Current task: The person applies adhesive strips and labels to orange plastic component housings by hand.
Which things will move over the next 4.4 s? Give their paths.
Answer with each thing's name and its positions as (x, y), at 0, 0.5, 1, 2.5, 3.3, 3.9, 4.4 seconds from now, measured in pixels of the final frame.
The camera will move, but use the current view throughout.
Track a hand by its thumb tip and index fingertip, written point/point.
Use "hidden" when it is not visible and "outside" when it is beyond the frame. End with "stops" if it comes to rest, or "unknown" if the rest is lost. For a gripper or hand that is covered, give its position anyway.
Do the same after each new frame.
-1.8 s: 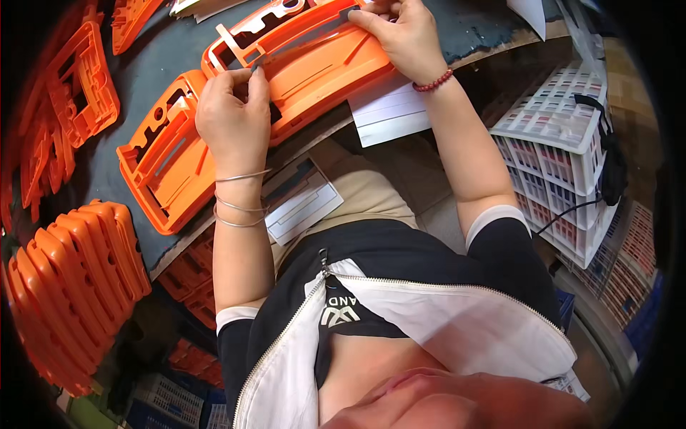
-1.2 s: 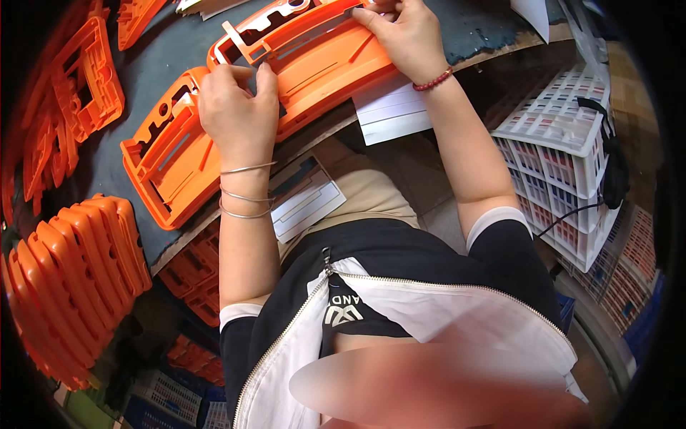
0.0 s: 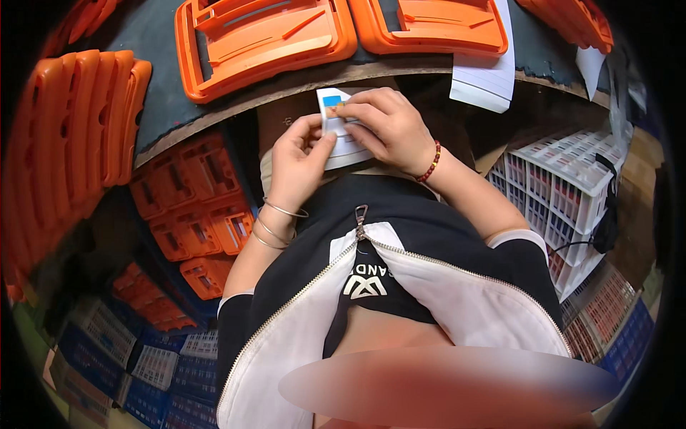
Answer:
small label sheet: (345, 129) (393, 129) (452, 143) hidden hidden hidden hidden
thin blue and orange label: (334, 105) (399, 103) (524, 133) (259, 7) (263, 6) (265, 3) (258, 6)
left hand: (333, 135)/(333, 122) (380, 135)/(382, 124) (418, 133)/(411, 136) (226, 44)/(224, 36) (222, 32)/(199, 15) (221, 26)/(192, 19) (232, 20)/(207, 2)
right hand: (351, 128)/(342, 112) (413, 127)/(410, 110) (553, 141)/(546, 134) outside outside outside outside

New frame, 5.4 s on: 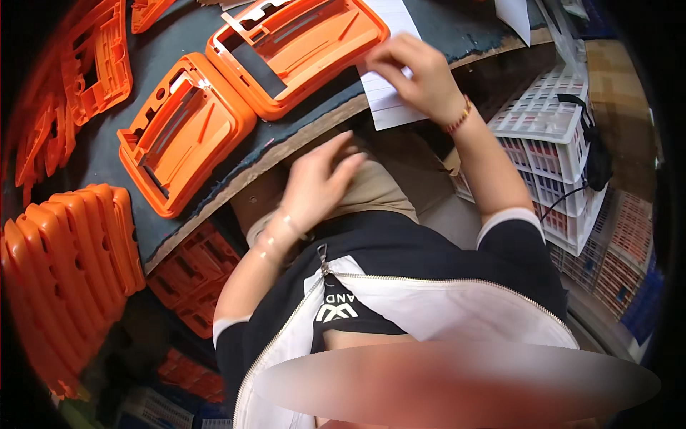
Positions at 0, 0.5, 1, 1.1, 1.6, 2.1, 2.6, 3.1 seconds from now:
orange plastic housing: (298, 48) (298, 48) (298, 48) (298, 48) (298, 48) (298, 48) (275, 37) (283, 30)
white adhesive strip: (399, 102) (468, 73) (359, 170) (362, 169) (281, 169) (274, 160) (279, 160) (278, 151)
white adhesive strip: hidden hidden hidden (401, 95) (381, 86) (315, 18) (302, 25) (307, 28)
long white backing sheet: (394, 64) (407, 71) (406, 63) (403, 55) (405, 42) (370, 56) stops
left hand: (357, 159)/(348, 135) (388, 119)/(387, 110) (387, 112)/(384, 103) (388, 108)/(388, 100) (355, 70)/(372, 73) (291, 86)/(274, 67) (301, 97)/(288, 75) (301, 92)/(287, 72)
right hand: (374, 66)/(374, 59) (493, 62)/(486, 65) (397, 128)/(396, 119) (395, 98)/(396, 91) (389, 98)/(380, 94) (311, 25)/(311, 19) (299, 33)/(301, 24) (338, 13)/(342, 3)

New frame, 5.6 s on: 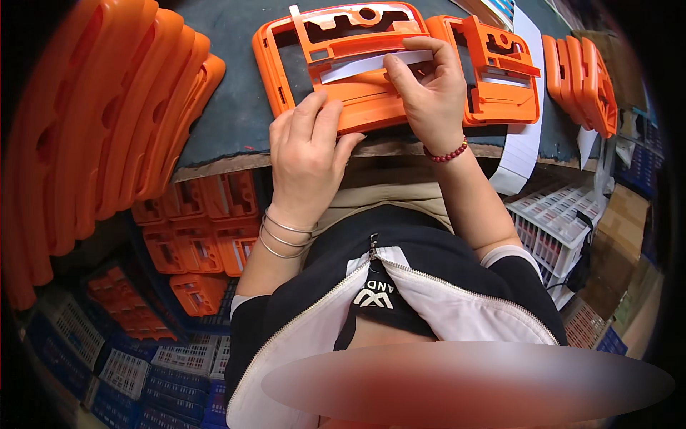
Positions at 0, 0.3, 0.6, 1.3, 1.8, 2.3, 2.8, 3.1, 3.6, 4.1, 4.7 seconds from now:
orange plastic housing: (488, 73) (488, 73) (488, 73) (488, 73) (480, 67) (483, 68) (481, 63) (484, 67) (484, 67) (492, 67) (511, 70)
white adhesive strip: (504, 79) (504, 79) (504, 79) (504, 79) (506, 81) (508, 84) (502, 83) (508, 84) (506, 83) (508, 84) (518, 75)
left hand: (354, 137)/(337, 103) (353, 138)/(338, 95) (351, 137)/(336, 95) (404, 124)/(387, 73) (459, 121)/(460, 94) (478, 126)/(483, 88) (475, 129)/(480, 89) (476, 129)/(482, 89) (474, 128)/(482, 89) (488, 129)/(495, 89) (497, 135)/(509, 98)

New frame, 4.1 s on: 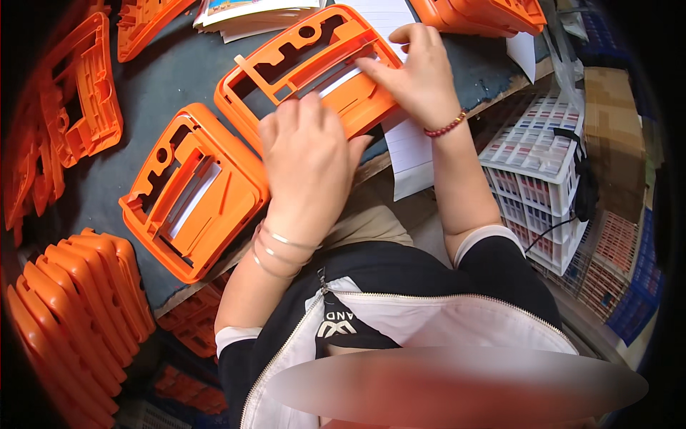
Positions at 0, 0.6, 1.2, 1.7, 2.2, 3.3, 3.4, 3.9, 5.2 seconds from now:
orange plastic housing: (311, 75) (322, 68) (152, 224) (181, 197) outside outside stops
orange plastic housing: (193, 193) (193, 193) (193, 193) (202, 201) outside outside stops
orange plastic housing: hidden hidden hidden hidden hidden hidden hidden (58, 174) (339, 106)
orange plastic housing: hidden hidden hidden hidden hidden hidden hidden (69, 192) (215, 219)
white adhesive strip: (341, 80) (331, 70) (118, 209) (149, 202) hidden hidden hidden hidden hidden
left hand: (354, 146)/(328, 100) (346, 165)/(308, 134) (101, 251)/(113, 215) (132, 248)/(128, 225) unknown
right hand: (370, 56)/(395, 42) (357, 51)/(347, 24) (229, 139)/(224, 76) (246, 149)/(251, 98) unknown

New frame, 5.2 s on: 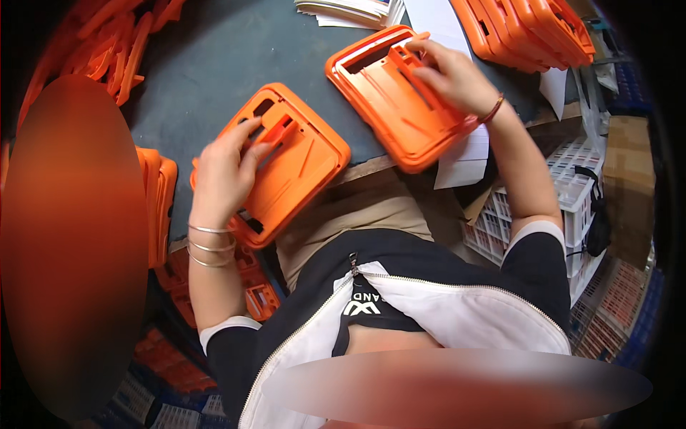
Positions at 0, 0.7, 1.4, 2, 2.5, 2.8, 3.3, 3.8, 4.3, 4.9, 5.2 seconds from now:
orange plastic housing: (402, 97) (394, 92) (394, 92) (394, 92) (394, 92) (394, 92) (386, 87) (386, 88) (390, 87) (385, 83) (394, 87)
orange plastic housing: (273, 163) (261, 121) stops
white adhesive strip: hidden (460, 161) (527, 161) (397, 201) (337, 203) (326, 222) (341, 206) (342, 209) (336, 213) (388, 194) (358, 200)
white adhesive strip: hidden hidden (455, 147) (490, 127) (412, 127) (424, 110) (414, 84) (410, 87) (409, 91) (426, 90) (418, 90)
long white backing sheet: (461, 134) (461, 134) (461, 136) (466, 134) (470, 118) stops
left hand: (260, 143)/(252, 123) (410, 204)/(409, 180) (438, 172)/(436, 158) (442, 161)/(441, 149) (422, 142)/(424, 138) (400, 149)/(388, 109) (381, 147)/(381, 110) (382, 147)/(384, 110) (378, 146)/(382, 109) (422, 132)/(417, 95) (396, 130)/(380, 99)
right hand: (418, 70)/(406, 46) (455, 115)/(456, 112) (518, 203)/(514, 200) (509, 126)/(507, 126) (429, 180)/(440, 161) (429, 115)/(428, 102) (414, 81)/(418, 78) (412, 84)/(417, 78) (444, 85)/(449, 79) (436, 88)/(442, 87) (447, 85)/(455, 76)

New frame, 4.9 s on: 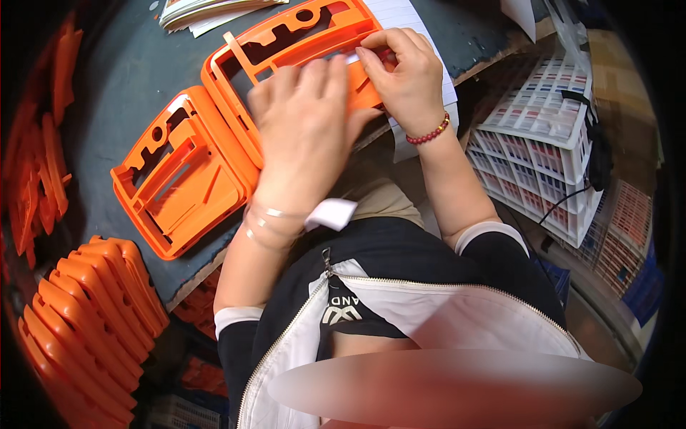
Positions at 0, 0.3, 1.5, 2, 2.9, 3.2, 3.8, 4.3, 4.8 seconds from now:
orange plastic housing: (295, 70) (306, 71) stops
orange plastic housing: (180, 172) (180, 172) (205, 182) (204, 186) (204, 187) (204, 186) (201, 185) (197, 175) (197, 175)
white adhesive strip: (332, 213) (300, 233) (188, 222) (193, 215) (194, 210) (201, 201) (202, 196) (192, 193) (192, 193)
white adhesive strip: (349, 59) (336, 64) (329, 66) stops
blue and orange label sheet: hidden hidden hidden hidden hidden hidden hidden (193, 4) outside
left hand: (360, 114)/(337, 71) (325, 124)/(291, 96) (254, 230)/(221, 226) (257, 232)/(225, 224) (256, 233)/(217, 226) (256, 233)/(218, 226) (254, 231)/(202, 222) (227, 235)/(193, 235) (244, 172)/(239, 156)
right hand: (364, 51)/(371, 46) (378, 41)/(385, 26) (198, 217)/(189, 193) (197, 204)/(197, 190) (206, 159)/(207, 143) (218, 140)/(223, 126) (224, 132)/(223, 126) outside outside

